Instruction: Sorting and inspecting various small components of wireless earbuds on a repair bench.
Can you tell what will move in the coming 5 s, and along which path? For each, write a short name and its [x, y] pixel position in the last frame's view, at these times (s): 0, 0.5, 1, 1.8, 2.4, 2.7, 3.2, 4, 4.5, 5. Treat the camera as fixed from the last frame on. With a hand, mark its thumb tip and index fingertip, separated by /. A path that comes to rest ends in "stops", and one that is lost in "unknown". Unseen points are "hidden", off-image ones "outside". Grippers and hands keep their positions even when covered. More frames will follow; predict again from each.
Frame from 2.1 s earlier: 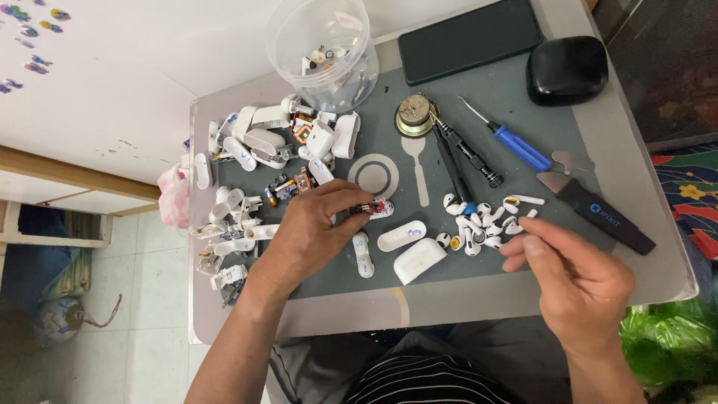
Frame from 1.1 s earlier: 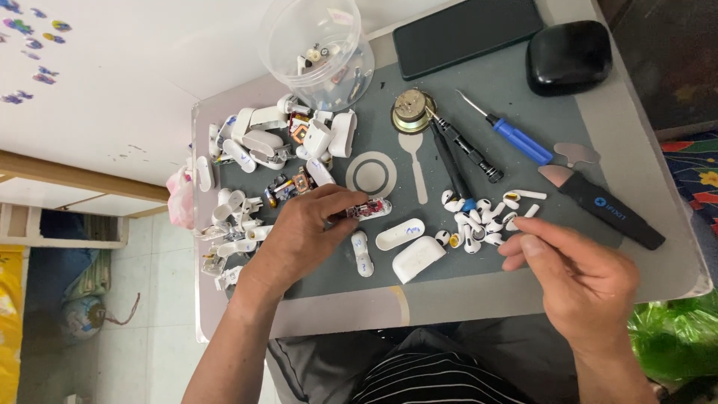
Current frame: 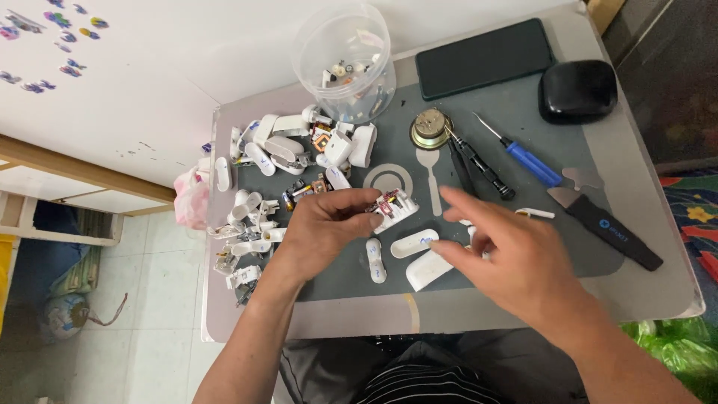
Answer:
white earbud case insert with red circuit board: [392, 209] [404, 212] [418, 213] [419, 216] [416, 220] [393, 244] [377, 248] [389, 254] [392, 255] [391, 245]
left hand: [379, 219]/[380, 194] [395, 228]/[396, 192] [402, 221]/[405, 196] [407, 221]/[410, 200] [401, 232]/[394, 204] [381, 238]/[377, 214] [393, 255]/[387, 217] [394, 271]/[384, 237] [402, 275]/[388, 233] [396, 260]/[385, 217]
right hand: [442, 247]/[446, 194] [414, 230]/[402, 219] [423, 232]/[412, 222] [425, 234]/[413, 226] [405, 244]/[414, 207] [391, 250]/[400, 231] [382, 258]/[384, 246] [403, 269]/[414, 228] [415, 284]/[414, 233] [423, 261]/[411, 230]

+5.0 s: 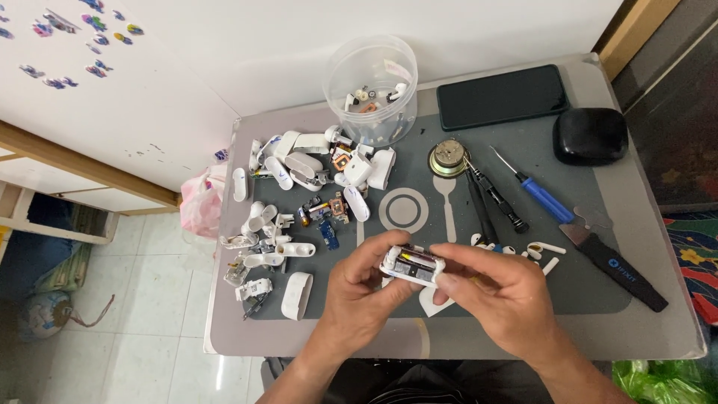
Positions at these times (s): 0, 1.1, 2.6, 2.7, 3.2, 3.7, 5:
white earbud case insert with red circuit board: [412, 266] [415, 256] [432, 257] [437, 253] [440, 257] [440, 261] [433, 281]
left hand: [417, 281]/[409, 238] [416, 270]/[407, 219] [408, 264]/[411, 237] [414, 263]/[415, 237] [415, 263]/[424, 253] [416, 275]/[419, 262] [420, 302]/[415, 268]
right hand: [442, 283]/[432, 252] [440, 267]/[434, 248] [444, 272]/[442, 232] [443, 267]/[432, 237] [449, 264]/[440, 242] [445, 273]/[435, 246] [428, 299]/[441, 260]

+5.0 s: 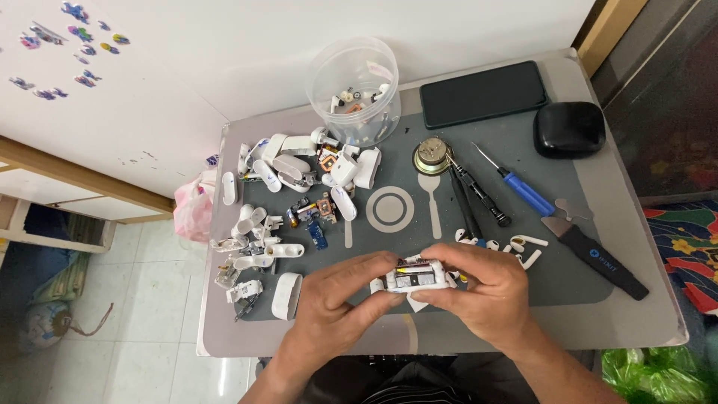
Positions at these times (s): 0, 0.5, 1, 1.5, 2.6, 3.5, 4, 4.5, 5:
white earbud case insert with red circuit board: [415, 276] [407, 280] [392, 283] [394, 276] [406, 280] [401, 283] [400, 284] [385, 303] [315, 314]
left hand: [401, 298]/[396, 264] [398, 279]/[398, 253] [399, 300]/[400, 258] [386, 291]/[404, 252] [402, 281]/[408, 269] [393, 304]/[398, 263] [390, 305]/[398, 266] [378, 321]/[375, 286] [313, 328]/[305, 304]
right hand: [412, 295]/[424, 256] [401, 288]/[409, 263] [390, 302]/[400, 262] [395, 285]/[400, 266] [405, 296]/[413, 259] [406, 291]/[411, 260] [403, 286]/[410, 261] [392, 311]/[391, 277] [376, 319]/[373, 296]

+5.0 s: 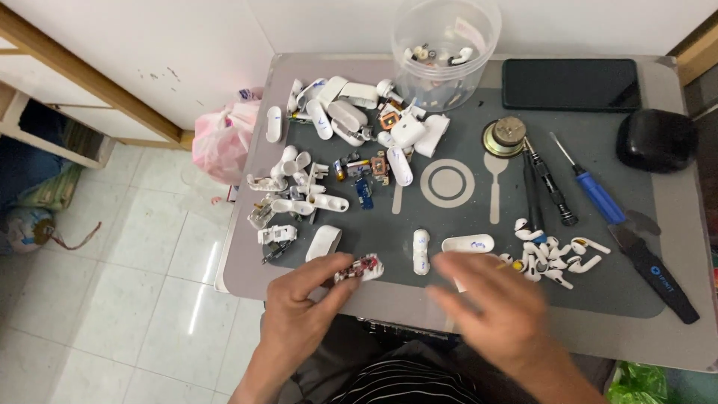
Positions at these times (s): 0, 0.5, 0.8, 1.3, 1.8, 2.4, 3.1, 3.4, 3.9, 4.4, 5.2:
white earbud case insert with red circuit board: [358, 270] [398, 238] [395, 246] [394, 246] [391, 246] [392, 245] [390, 243] [394, 240] [397, 242] stops
black precision screwdriver with silver rings: [551, 185] [551, 185] [551, 185] [547, 167] [554, 174] [626, 166] [615, 151] [643, 120] [600, 108] [600, 112] [603, 103]
left hand: [353, 284]/[350, 258] [393, 246]/[394, 238] [393, 257]/[392, 234] [395, 255]/[393, 235] [390, 254]/[390, 236] [391, 252]/[392, 236] [390, 253]/[392, 240] [390, 249]/[395, 241] [392, 252]/[396, 243] stops
right hand: [432, 287]/[440, 263] [570, 369]/[557, 380] [674, 304]/[627, 293] [534, 201]/[548, 174] [564, 190]/[562, 164] [627, 160]/[627, 134] [596, 153]/[599, 116] [632, 107]/[675, 65] [592, 97]/[620, 65] [595, 98]/[619, 68] [598, 93]/[629, 58]

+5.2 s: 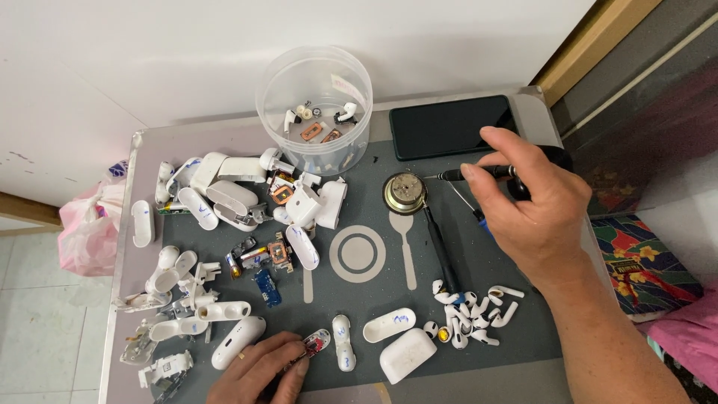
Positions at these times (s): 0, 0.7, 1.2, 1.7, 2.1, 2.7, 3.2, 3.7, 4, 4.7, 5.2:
black precision screwdriver with silver rings: [478, 173] [466, 171] [435, 176] [465, 175] [476, 211] [463, 229] [383, 284] [368, 293] stops
left hand: [305, 359]/[309, 348] [306, 357]/[309, 345] [308, 356]/[309, 346] [309, 357]/[312, 346] [312, 360]/[312, 348] [314, 359]/[310, 331] [305, 353]/[295, 327] [306, 351]/[295, 327] [305, 351]/[296, 327] [306, 353]/[296, 328] [307, 352]/[300, 331]
right hand: [472, 161]/[489, 131] [459, 160]/[480, 129] [428, 169]/[441, 137] [461, 167]/[487, 114] [484, 209]/[518, 132] [469, 224]/[503, 153] [383, 278]/[377, 224] [364, 291]/[357, 239] [363, 290]/[355, 238] [364, 294]/[356, 242] [362, 295]/[355, 245]

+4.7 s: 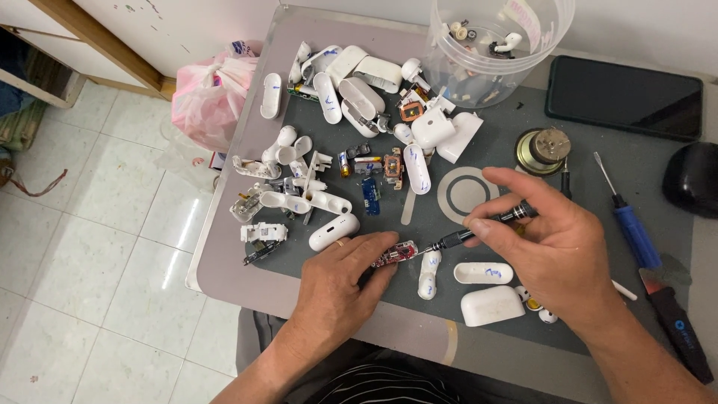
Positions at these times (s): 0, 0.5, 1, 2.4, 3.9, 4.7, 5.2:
black precision screwdriver with silver rings: [477, 230] [475, 231] [471, 242] [414, 261] [413, 263] [484, 242] [534, 228]
right hand: [476, 229]/[486, 176] [475, 228]/[484, 178] [466, 240]/[476, 195] [401, 273]/[392, 236] [418, 268]/[394, 236] [404, 259]/[413, 232] [529, 205]/[538, 178]

